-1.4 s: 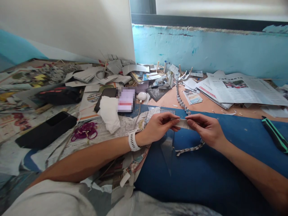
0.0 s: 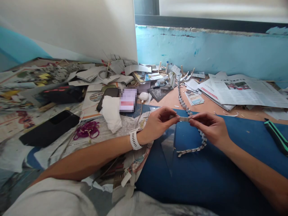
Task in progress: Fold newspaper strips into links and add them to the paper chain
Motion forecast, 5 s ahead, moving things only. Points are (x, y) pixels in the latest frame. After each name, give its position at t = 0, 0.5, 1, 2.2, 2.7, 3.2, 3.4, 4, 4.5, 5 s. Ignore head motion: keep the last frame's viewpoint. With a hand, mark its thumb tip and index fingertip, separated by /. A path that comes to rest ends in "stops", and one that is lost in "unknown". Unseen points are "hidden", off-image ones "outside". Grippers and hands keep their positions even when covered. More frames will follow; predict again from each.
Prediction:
newspaper strip link: (184, 119) (186, 121) (186, 122) (189, 125) (189, 124) (189, 124) (188, 125) (186, 122) (186, 120) (188, 126)
left hand: (180, 120)/(176, 116) (184, 126)/(185, 120) (183, 126)/(184, 122) (185, 131)/(188, 127) (186, 132)/(187, 130) (186, 133)/(185, 131) (182, 134)/(183, 131) (177, 132)/(182, 129) (178, 123)/(181, 121) (185, 133)/(182, 129)
right hand: (191, 121)/(192, 119) (193, 121)/(195, 119) (191, 126)/(190, 124) (190, 127)/(193, 120) (189, 127)/(192, 118) (191, 125)/(192, 116) (189, 127)/(189, 118) (193, 120)/(193, 114) (193, 120)/(196, 113) (190, 126)/(192, 116)

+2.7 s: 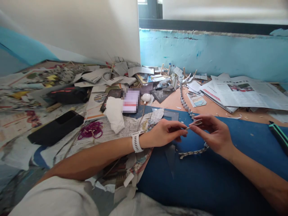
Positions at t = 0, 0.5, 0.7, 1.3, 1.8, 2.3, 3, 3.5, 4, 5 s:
newspaper strip link: (191, 125) (191, 125) (190, 126) (188, 123) (188, 121) (190, 127) (188, 138) (187, 136) (188, 129) (190, 128)
left hand: (188, 133)/(189, 131) (188, 135)/(187, 133) (184, 136)/(185, 132) (179, 133)/(184, 131) (180, 124)/(183, 122) (187, 135)/(184, 130) (183, 141)/(196, 135) (186, 141)/(192, 141) (187, 135)/(186, 136) (187, 136)/(187, 131)
right hand: (191, 129)/(194, 119) (193, 127)/(194, 117) (191, 129)/(191, 120) (195, 122)/(196, 116) (195, 122)/(198, 115) (192, 128)/(194, 118) (193, 126)/(195, 114) (191, 132)/(194, 119) (191, 136)/(188, 129) (192, 132)/(199, 126)

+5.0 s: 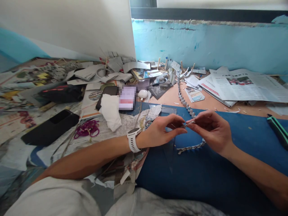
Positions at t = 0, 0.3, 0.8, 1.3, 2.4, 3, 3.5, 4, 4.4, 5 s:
newspaper strip link: (188, 123) (189, 123) (187, 123) (189, 122) (183, 122) (184, 118) (184, 119) (180, 117) (180, 116) (182, 120)
left hand: (185, 132)/(184, 126) (185, 128)/(183, 128) (184, 129)/(183, 128) (182, 127)/(185, 123) (186, 124)/(184, 118) (185, 122)/(183, 118) (186, 126)/(184, 117) (185, 124)/(181, 117) (186, 123)/(177, 116) (186, 123)/(179, 115)
right hand: (189, 127)/(196, 121) (191, 127)/(200, 121) (190, 126)/(198, 118) (190, 127)/(193, 123) (190, 133)/(181, 132) (188, 126)/(188, 124) (188, 125)/(189, 123) (187, 128)/(186, 127) (187, 127)/(186, 126) (187, 128)/(184, 130)

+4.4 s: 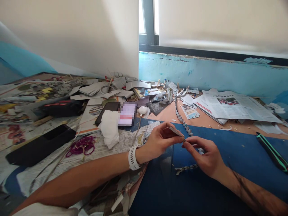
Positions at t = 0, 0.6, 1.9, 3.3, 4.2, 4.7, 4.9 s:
newspaper strip link: (178, 133) (180, 138) (180, 140) (182, 137) (180, 141) stops
left hand: (184, 141)/(175, 133) (183, 141)/(178, 133) (183, 139)/(180, 132) (182, 140)/(183, 135) (184, 146)/(181, 143) stops
right hand: (185, 145)/(184, 144) (185, 145)/(182, 147) (187, 148)/(179, 146) (186, 141)/(184, 135) (186, 144)/(182, 141) (186, 144)/(184, 146) (186, 145)/(185, 148)

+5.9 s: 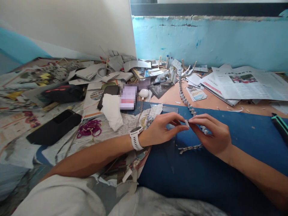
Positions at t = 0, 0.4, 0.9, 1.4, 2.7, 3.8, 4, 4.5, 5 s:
newspaper strip link: (187, 124) (187, 124) (188, 125) (188, 124) (186, 119) (192, 118) (191, 117) (189, 122) (189, 123)
left hand: (187, 130)/(187, 124) (187, 130)/(187, 124) (187, 130)/(181, 127) (185, 124)/(184, 122) (183, 122)/(184, 119) (184, 136)/(186, 133) (184, 127)/(186, 121) (185, 127)/(185, 123) (188, 128)/(184, 126)
right hand: (193, 125)/(189, 124) (192, 127)/(192, 125) (190, 131)/(190, 125) (192, 128)/(193, 125) (188, 128)/(185, 120) (195, 123)/(189, 120) (195, 123)/(188, 119) (192, 127)/(188, 124) (192, 131)/(188, 126)

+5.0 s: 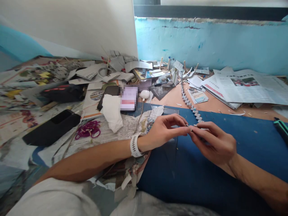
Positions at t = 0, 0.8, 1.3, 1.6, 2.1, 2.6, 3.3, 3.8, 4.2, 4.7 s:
newspaper strip link: (191, 127) (191, 127) (191, 127) (190, 129) (188, 130) (189, 129) (200, 120) (195, 123) (195, 124) (205, 120)
left hand: (190, 132)/(186, 130) (185, 122)/(187, 124) (187, 122)/(187, 123) (189, 127)/(186, 126) (189, 127)/(185, 129) (188, 125)/(185, 130) (187, 124)/(185, 119) (188, 130)/(189, 119) (189, 130)/(189, 120) (190, 132)/(190, 121)
right hand: (194, 135)/(190, 129) (194, 131)/(192, 127) (194, 132)/(193, 127) (193, 133)/(191, 128) (191, 136)/(188, 130) (192, 136)/(189, 130) (199, 128)/(200, 125) (197, 128)/(196, 122) (196, 130)/(195, 123) (203, 123)/(200, 118)

